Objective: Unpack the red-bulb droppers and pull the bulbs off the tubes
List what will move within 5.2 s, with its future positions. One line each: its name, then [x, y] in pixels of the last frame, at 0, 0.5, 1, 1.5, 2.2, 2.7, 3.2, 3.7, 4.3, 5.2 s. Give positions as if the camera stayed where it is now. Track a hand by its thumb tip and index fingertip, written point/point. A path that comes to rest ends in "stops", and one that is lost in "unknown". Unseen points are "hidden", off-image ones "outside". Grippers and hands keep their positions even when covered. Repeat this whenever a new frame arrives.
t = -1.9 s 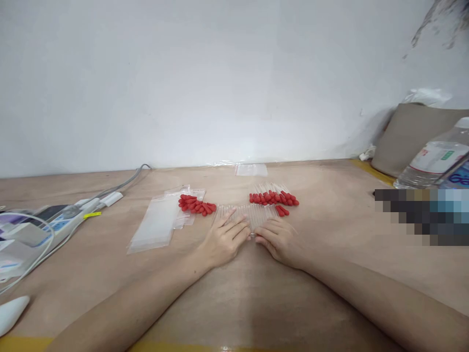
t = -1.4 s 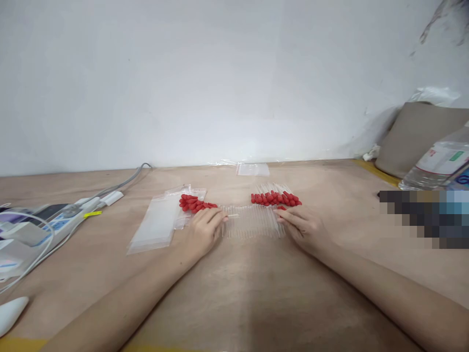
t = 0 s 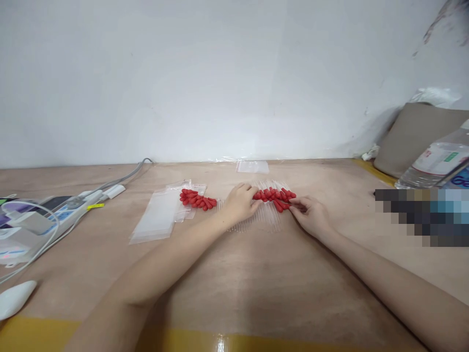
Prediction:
red rubber bulb: [256, 196] [262, 185] [238, 225] [262, 231] [253, 233] [258, 227] [295, 199] [294, 203] hidden hidden
clear dropper tube: hidden hidden [255, 220] [245, 221] [246, 232] [242, 228] [218, 206] [219, 210] hidden hidden
left hand: [260, 202]/[258, 195] [263, 187]/[261, 191] [229, 229]/[237, 223] [240, 227]/[246, 211] [242, 236]/[243, 233] [230, 230]/[235, 226] [214, 208]/[222, 203] [225, 221]/[228, 216] [225, 221]/[229, 219] [231, 216]/[239, 204]
right hand: [291, 206]/[288, 202] [294, 203]/[291, 201] [261, 227]/[254, 212] [253, 228]/[248, 228] [254, 238]/[253, 236] [270, 233]/[258, 228] [291, 201]/[289, 199] [296, 205]/[293, 204] [299, 200]/[299, 201] [270, 207]/[265, 203]

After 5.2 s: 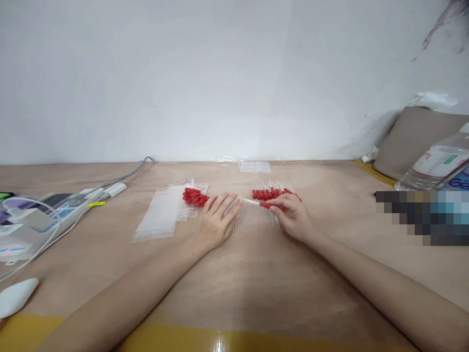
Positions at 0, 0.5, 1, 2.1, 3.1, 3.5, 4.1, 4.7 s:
red rubber bulb: [268, 205] [252, 223] [257, 226] [289, 199] hidden hidden hidden hidden
clear dropper tube: [250, 201] [247, 221] [246, 226] [223, 208] hidden hidden hidden hidden
red rubber bulb: hidden hidden hidden hidden [293, 184] [261, 223] [253, 227] [279, 209]
clear dropper tube: hidden hidden hidden hidden [278, 174] [248, 221] [248, 226] [229, 213]
left hand: [235, 215]/[242, 203] [241, 223]/[244, 222] [234, 225]/[235, 225] [229, 214]/[229, 207] [229, 219]/[234, 205] [243, 224]/[248, 219] [245, 228]/[249, 223] [223, 216]/[227, 213]
right hand: [273, 206]/[268, 203] [253, 227]/[249, 221] [262, 227]/[260, 225] [288, 199]/[286, 201] [286, 184]/[285, 186] [258, 224]/[257, 225] [255, 229]/[247, 223] [280, 211]/[273, 205]

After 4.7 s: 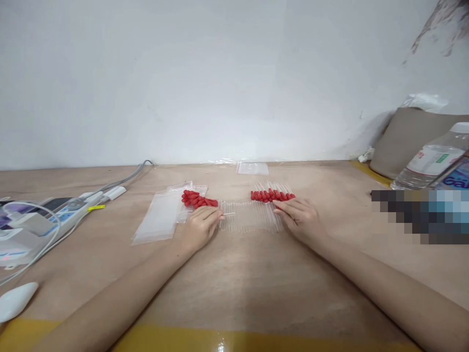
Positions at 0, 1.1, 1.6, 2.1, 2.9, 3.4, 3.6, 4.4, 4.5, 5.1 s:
red rubber bulb: [277, 209] [293, 203] [293, 206] hidden hidden hidden hidden hidden hidden hidden
red rubber bulb: hidden hidden hidden [279, 192] [255, 221] [252, 225] [251, 228] [277, 215] [280, 208] [299, 198]
clear dropper tube: hidden hidden hidden hidden [240, 219] [246, 224] [245, 228] [228, 218] [225, 209] [228, 206]
left hand: [221, 217]/[225, 214] [231, 221]/[231, 215] [229, 220]/[231, 216] [230, 220]/[231, 217] [235, 219]/[241, 209] [241, 225]/[247, 221] [242, 228]/[242, 227] [225, 222]/[229, 221] [221, 214]/[224, 212] [229, 213]/[232, 213]
right hand: [277, 211]/[270, 205] [290, 206]/[291, 205] [283, 204]/[284, 205] [274, 192]/[274, 193] [265, 219]/[262, 214] [251, 226]/[246, 223] [252, 227]/[250, 227] [278, 218]/[270, 212] [285, 207]/[278, 199] [298, 200]/[293, 196]

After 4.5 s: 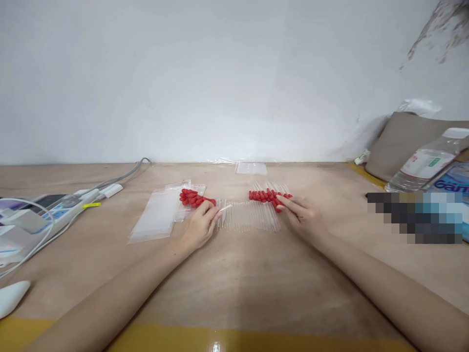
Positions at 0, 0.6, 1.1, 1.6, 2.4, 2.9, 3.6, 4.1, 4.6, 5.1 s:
red rubber bulb: [278, 208] [296, 199] [304, 197] [301, 199] hidden hidden hidden hidden hidden hidden
red rubber bulb: hidden hidden hidden hidden [290, 201] [250, 225] [249, 232] [277, 211] [314, 195] [307, 196]
clear dropper tube: hidden hidden hidden hidden hidden [238, 221] [243, 231] [224, 214] [223, 211] hidden
left hand: [219, 214]/[222, 212] [227, 213]/[231, 213] [234, 222]/[236, 215] [233, 220]/[235, 218] [229, 215]/[236, 200] [234, 221]/[241, 219] [239, 233]/[244, 232] [221, 218]/[225, 214] [220, 211]/[226, 210] [236, 226]/[237, 215]
right hand: [283, 208]/[277, 199] [295, 201]/[291, 197] [306, 198]/[310, 197] [297, 198]/[297, 198] [286, 196]/[283, 194] [258, 229]/[251, 220] [251, 235]/[247, 231] [278, 213]/[271, 207] [303, 193]/[306, 193] [302, 197]/[302, 195]

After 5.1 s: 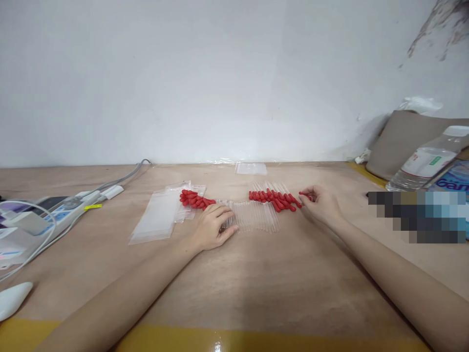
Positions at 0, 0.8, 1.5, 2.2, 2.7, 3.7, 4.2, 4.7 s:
red rubber bulb: hidden hidden [294, 192] [252, 226] [255, 227] [306, 198] hidden hidden
clear dropper tube: hidden hidden [289, 175] [244, 225] [243, 227] [227, 208] hidden hidden
left hand: [236, 227]/[237, 215] [238, 230]/[239, 214] [236, 225]/[238, 212] [238, 227]/[244, 223] [236, 226]/[236, 226] [226, 217]/[233, 214] [238, 225]/[240, 219] [240, 225]/[241, 213]
right hand: [302, 197]/[302, 195] [296, 193]/[298, 196] [288, 182]/[292, 190] [251, 229]/[251, 229] [254, 227]/[258, 227] [295, 198]/[297, 201] [286, 192]/[286, 193] [266, 187]/[273, 195]

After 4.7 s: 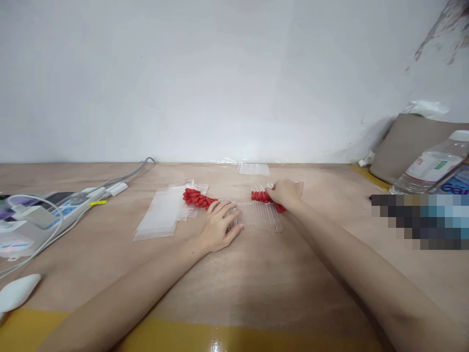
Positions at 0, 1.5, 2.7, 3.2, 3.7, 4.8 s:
red rubber bulb: hidden [262, 227] [309, 200] hidden hidden hidden
clear dropper tube: hidden [253, 226] [237, 217] hidden hidden hidden
red rubber bulb: hidden hidden hidden hidden [288, 194] [258, 220]
clear dropper tube: hidden hidden hidden hidden [284, 182] [252, 218]
left hand: [242, 225]/[243, 213] [248, 228]/[249, 226] [246, 225]/[246, 216] [248, 228]/[249, 215] [245, 235]/[248, 213] [248, 219]/[252, 218]
right hand: [268, 188]/[275, 195] [265, 230]/[259, 228] [301, 197]/[299, 200] [286, 191]/[291, 195] [285, 187]/[289, 193] [257, 221]/[258, 220]

